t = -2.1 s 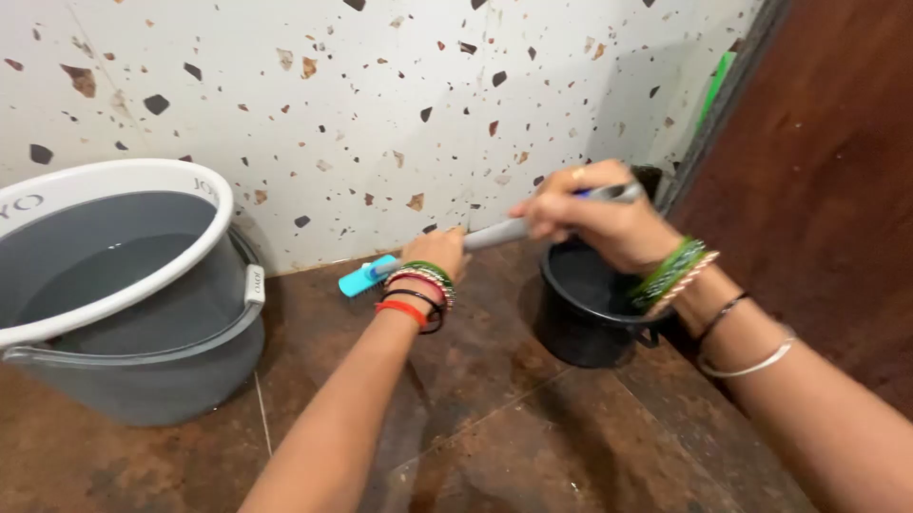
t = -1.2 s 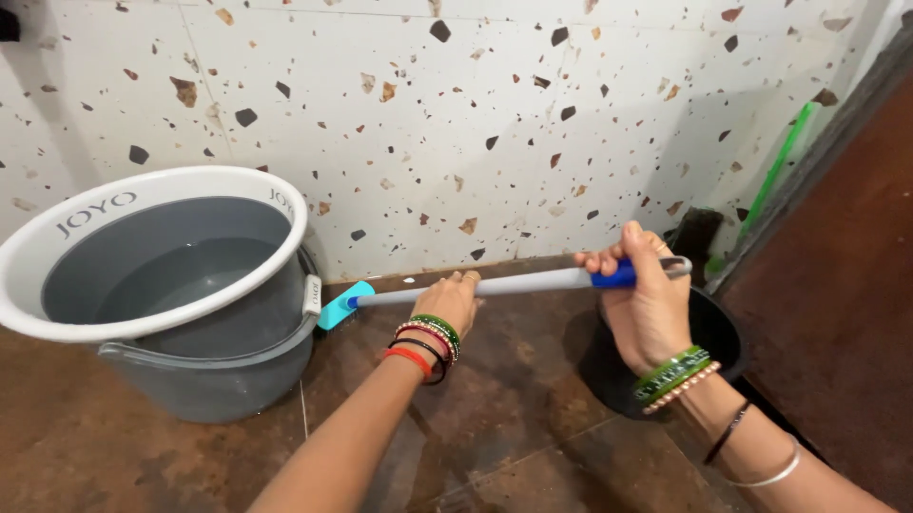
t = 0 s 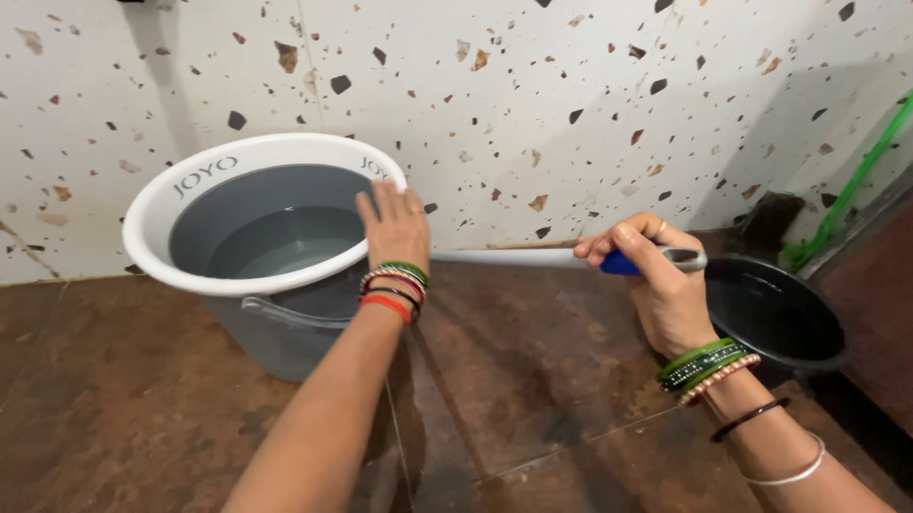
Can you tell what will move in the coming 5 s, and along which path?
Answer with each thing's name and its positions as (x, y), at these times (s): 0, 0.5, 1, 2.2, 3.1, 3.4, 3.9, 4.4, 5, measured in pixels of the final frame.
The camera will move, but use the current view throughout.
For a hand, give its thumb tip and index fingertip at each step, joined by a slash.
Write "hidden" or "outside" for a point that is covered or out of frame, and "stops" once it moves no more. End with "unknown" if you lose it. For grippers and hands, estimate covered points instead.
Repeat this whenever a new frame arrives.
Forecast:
long-handled scrub brush with turquoise head: (499, 256) (470, 241) (422, 246) (394, 239) (381, 240) (368, 240) (336, 245) (294, 246) (278, 249)
grey JOYO bucket with white rim: (274, 254) (268, 258) (207, 280) (134, 292) (93, 293) (35, 305) outside outside outside
left hand: (410, 227)/(402, 193) (369, 242)/(371, 230) (255, 314)/(254, 283) (124, 332)/(179, 284) (267, 231)/(262, 212) (199, 269)/(210, 242) outside (188, 255)/(179, 216) outside/(66, 293)
right hand: (622, 231)/(614, 246) (570, 192)/(568, 215) (480, 191)/(477, 216) (438, 179)/(440, 204) (436, 183)/(435, 208) (428, 173)/(427, 203) (395, 177)/(398, 208) (291, 192)/(297, 217) (264, 189)/(278, 220)

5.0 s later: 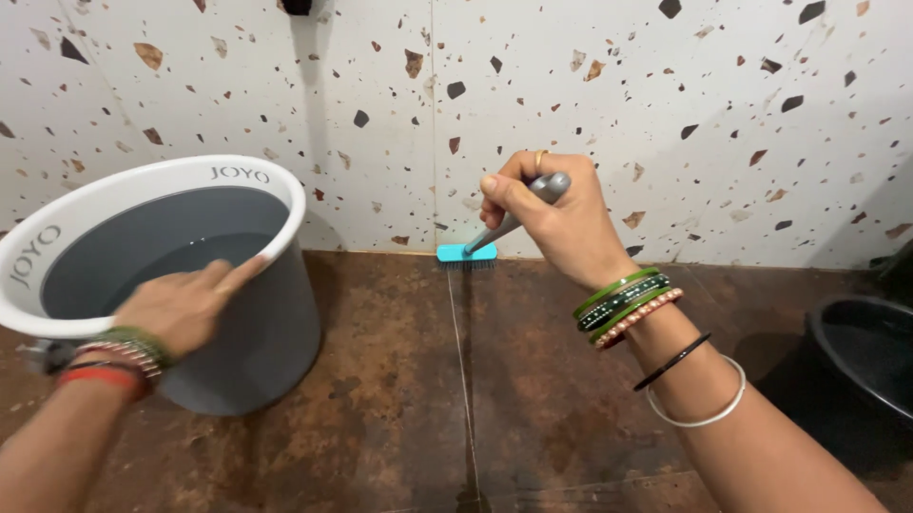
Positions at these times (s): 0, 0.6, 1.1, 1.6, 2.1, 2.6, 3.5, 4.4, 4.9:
long-handled scrub brush with turquoise head: (492, 235) (515, 227) (590, 223) (653, 247) (548, 271) (648, 243) (595, 242) (551, 254) (526, 249)
grey JOYO bucket with white rim: (171, 282) (154, 284) (202, 307) stops
left hand: (203, 299)/(262, 256) (157, 332)/(93, 298) (552, 272)/(553, 201) (604, 263)/(608, 244) (494, 274)/(506, 253) (590, 265)/(588, 249) (558, 266)/(540, 245) (536, 265)/(522, 242) (510, 264)/(498, 243)
right hand: (490, 182)/(494, 210) (533, 170)/(533, 194) (617, 179)/(605, 195) (850, 151)/(848, 196) (662, 244)/(663, 274) (853, 124)/(861, 167) (764, 126)/(769, 170) (589, 202)/(586, 231) (556, 211)/(557, 238)

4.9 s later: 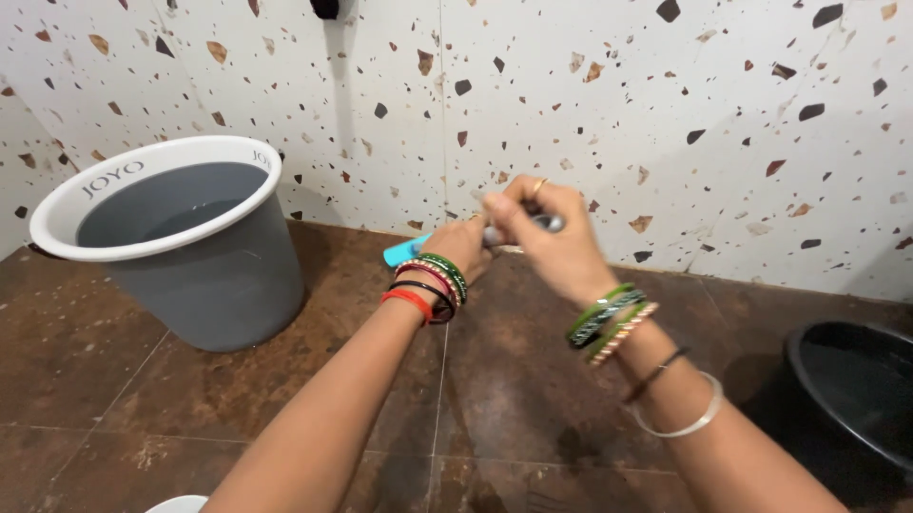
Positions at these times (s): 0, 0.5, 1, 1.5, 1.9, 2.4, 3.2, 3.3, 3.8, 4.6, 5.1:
long-handled scrub brush with turquoise head: (489, 237) (483, 246) (522, 225) (438, 244) (506, 226) (407, 250) (431, 235) (429, 236) (552, 228) (553, 224) (463, 251)
left hand: (488, 253)/(480, 233) (479, 262)/(471, 243) (518, 248)/(507, 223) (452, 263)/(444, 242) (499, 245)/(488, 228) (426, 272)/(421, 241) (437, 255)/(437, 251) (442, 251)/(437, 246) (538, 246)/(548, 221) (540, 238)/(537, 218) (460, 260)/(464, 243)
right hand: (493, 198)/(497, 224) (480, 220)/(485, 242) (536, 164)/(542, 195) (450, 236)/(457, 254) (516, 169)/(522, 198) (425, 255)/(435, 271) (432, 221)/(441, 243) (428, 222)/(437, 244) (560, 184)/(568, 220) (573, 177)/(574, 208) (480, 250)/(479, 266)

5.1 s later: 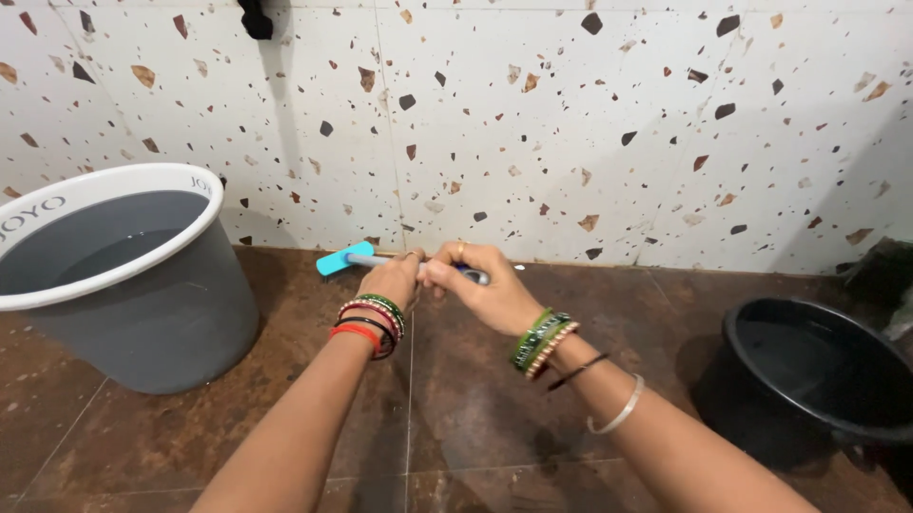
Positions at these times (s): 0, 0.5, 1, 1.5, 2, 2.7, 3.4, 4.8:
long-handled scrub brush with turquoise head: (419, 268) (438, 273) (399, 275) (386, 273) (386, 274) (416, 273) (431, 273) (446, 259)
left hand: (419, 277)/(421, 260) (436, 281)/(436, 257) (407, 296)/(414, 264) (399, 289)/(403, 266) (393, 305)/(410, 264) (429, 298)/(435, 285) (447, 290)/(459, 269) (472, 274)/(480, 253)
right hand: (434, 266)/(435, 283) (452, 271)/(445, 272) (406, 275)/(410, 276) (379, 264)/(388, 271) (377, 251)/(382, 266) (415, 257)/(420, 267) (420, 267)/(428, 272) (432, 250)/(442, 248)

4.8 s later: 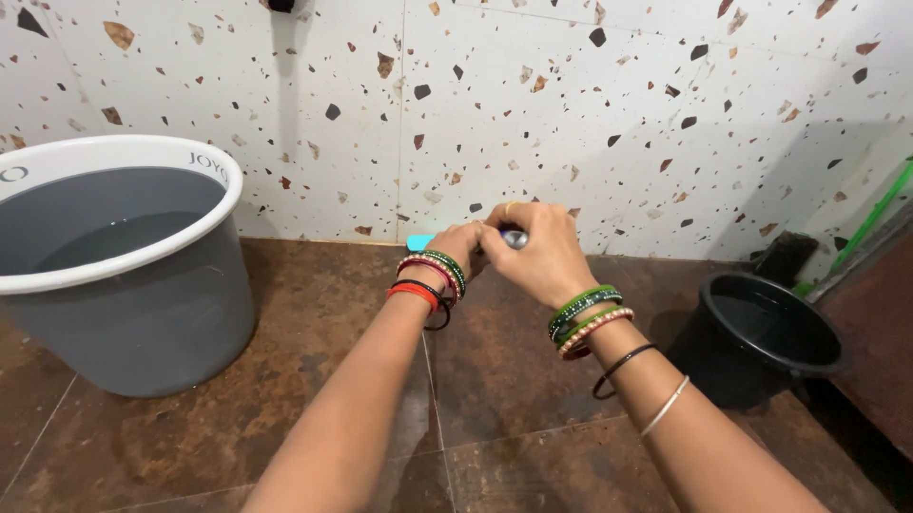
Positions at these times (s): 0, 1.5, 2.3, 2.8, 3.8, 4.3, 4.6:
long-handled scrub brush with turquoise head: (475, 241) (447, 231) (447, 238) (516, 230) (552, 251) (542, 240) (594, 221)
left hand: (487, 257)/(492, 237) (460, 248)/(451, 229) (446, 257)/(446, 235) (518, 247)/(512, 219) (530, 266)/(527, 247) (521, 255)/(517, 238) (579, 237)/(565, 224)
right hand: (486, 229)/(487, 228) (456, 220)/(458, 221) (473, 240)/(466, 236) (583, 208)/(567, 206) (619, 254)/(600, 245) (605, 237)/(588, 230) (681, 158)/(682, 167)

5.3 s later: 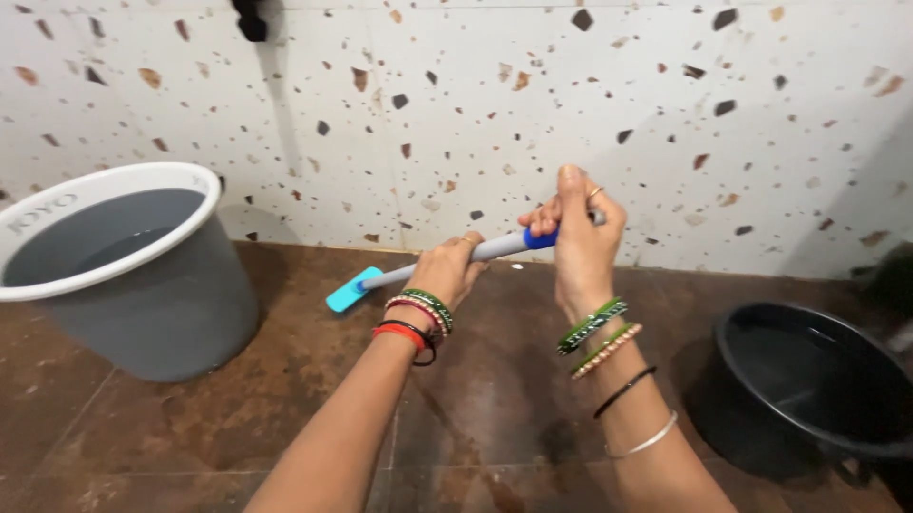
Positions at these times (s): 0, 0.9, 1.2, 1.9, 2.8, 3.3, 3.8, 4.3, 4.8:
long-handled scrub brush with turquoise head: (485, 251) (444, 257) (498, 276) (433, 291) (452, 276) (494, 268) (495, 267) (482, 264) (528, 267)
left hand: (485, 261)/(479, 245) (449, 267)/(441, 251) (471, 305)/(461, 285) (395, 317)/(386, 307) (416, 307)/(411, 292) (462, 295)/(456, 275) (461, 293)/(451, 279) (446, 292)/(438, 276) (485, 294)/(478, 275)
right hand: (572, 165)/(559, 210) (504, 172)/(493, 215) (656, 108)/(644, 162) (562, 165)/(552, 212) (590, 134)/(577, 182) (652, 115)/(629, 164) (667, 118)/(641, 169) (638, 133)/(611, 180) (729, 123)/(700, 168)

